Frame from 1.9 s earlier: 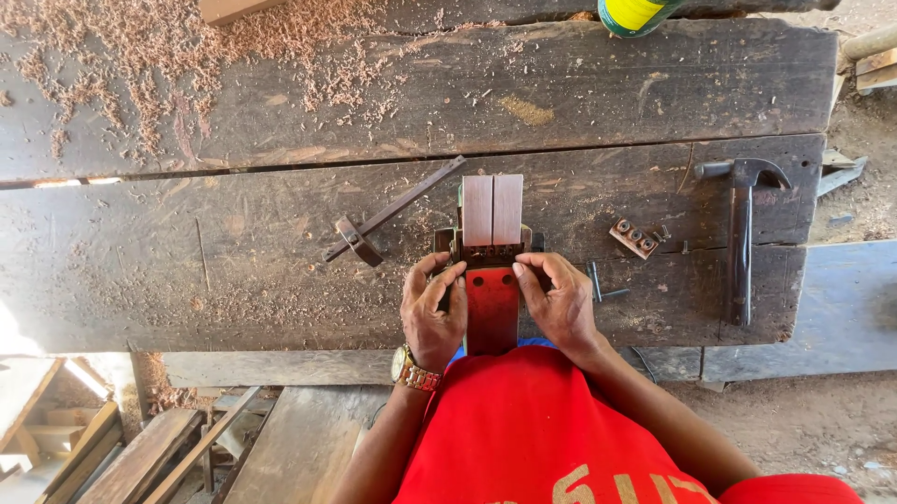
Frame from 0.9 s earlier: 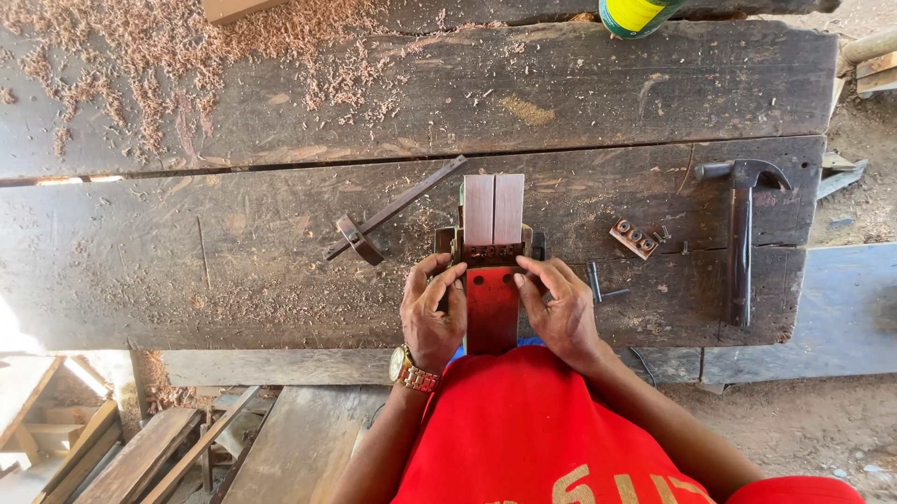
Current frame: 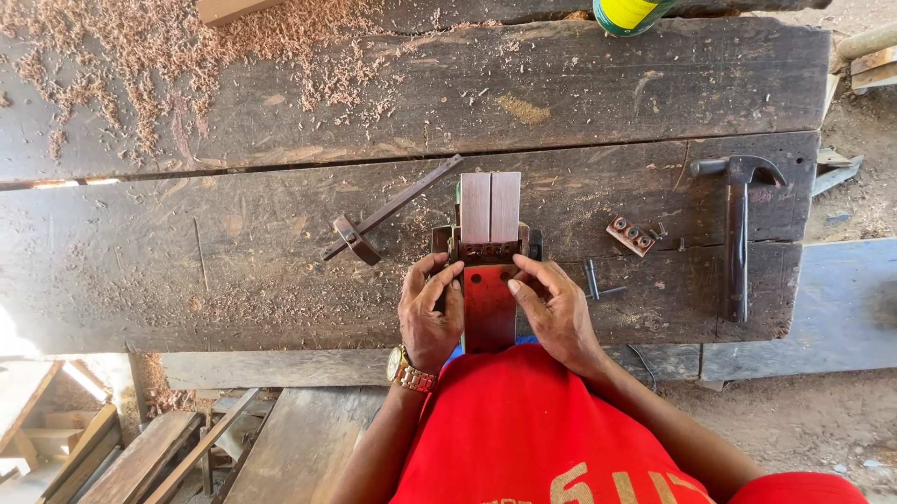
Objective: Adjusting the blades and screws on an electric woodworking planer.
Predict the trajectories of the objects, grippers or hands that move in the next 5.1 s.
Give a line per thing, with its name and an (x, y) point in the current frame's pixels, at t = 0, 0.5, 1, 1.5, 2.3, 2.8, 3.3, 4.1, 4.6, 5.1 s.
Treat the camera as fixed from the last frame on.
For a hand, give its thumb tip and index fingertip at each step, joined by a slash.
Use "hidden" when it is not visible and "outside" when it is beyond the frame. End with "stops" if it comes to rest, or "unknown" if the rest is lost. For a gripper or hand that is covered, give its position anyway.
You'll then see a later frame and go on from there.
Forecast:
metal blade clamp plate with three holes: (631, 235) (631, 235) (631, 235) (631, 235) (631, 235) (631, 235) (631, 235) (631, 235) (633, 237) (557, 274)
left hand: (453, 281)/(457, 263) (453, 283)/(458, 262) (454, 283)/(459, 263) (476, 253)/(471, 249) (417, 255)/(411, 255) (445, 271)/(421, 241) (451, 283)/(435, 252) (450, 278)/(424, 239) (448, 278)/(414, 240) (452, 286)/(438, 265)
right hand: (514, 284)/(515, 258) (514, 286)/(515, 260) (515, 286)/(516, 258) (516, 283)/(517, 261) (525, 281)/(524, 260) (664, 247)/(667, 241) (662, 241)/(666, 247) (696, 257)/(690, 252) (635, 248)/(644, 246) (580, 276)/(576, 279)

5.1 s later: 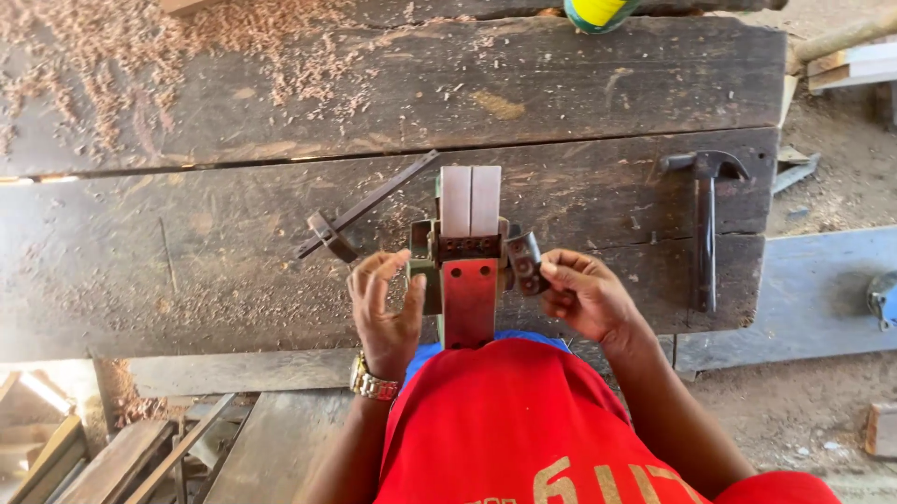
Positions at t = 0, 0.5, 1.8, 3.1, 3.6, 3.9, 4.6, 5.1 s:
metal blade clamp plate with three holes: (526, 263) (467, 296) (465, 243) stops
small dark screws: hidden hidden hidden hidden (504, 251) (484, 248) (469, 251) (466, 251)
left hand: (421, 277)/(406, 256) (469, 332)/(428, 291) (439, 261)/(432, 247) (441, 251)/(415, 236) (443, 247)/(419, 219) (441, 247)/(420, 218) stops
right hand: (549, 266)/(545, 269) (481, 307)/(495, 302) (497, 251)/(501, 252) (506, 257)/(505, 245) (525, 247)/(512, 240) (503, 251)/(495, 239) (493, 250)/(491, 238) (491, 249)/(489, 238)

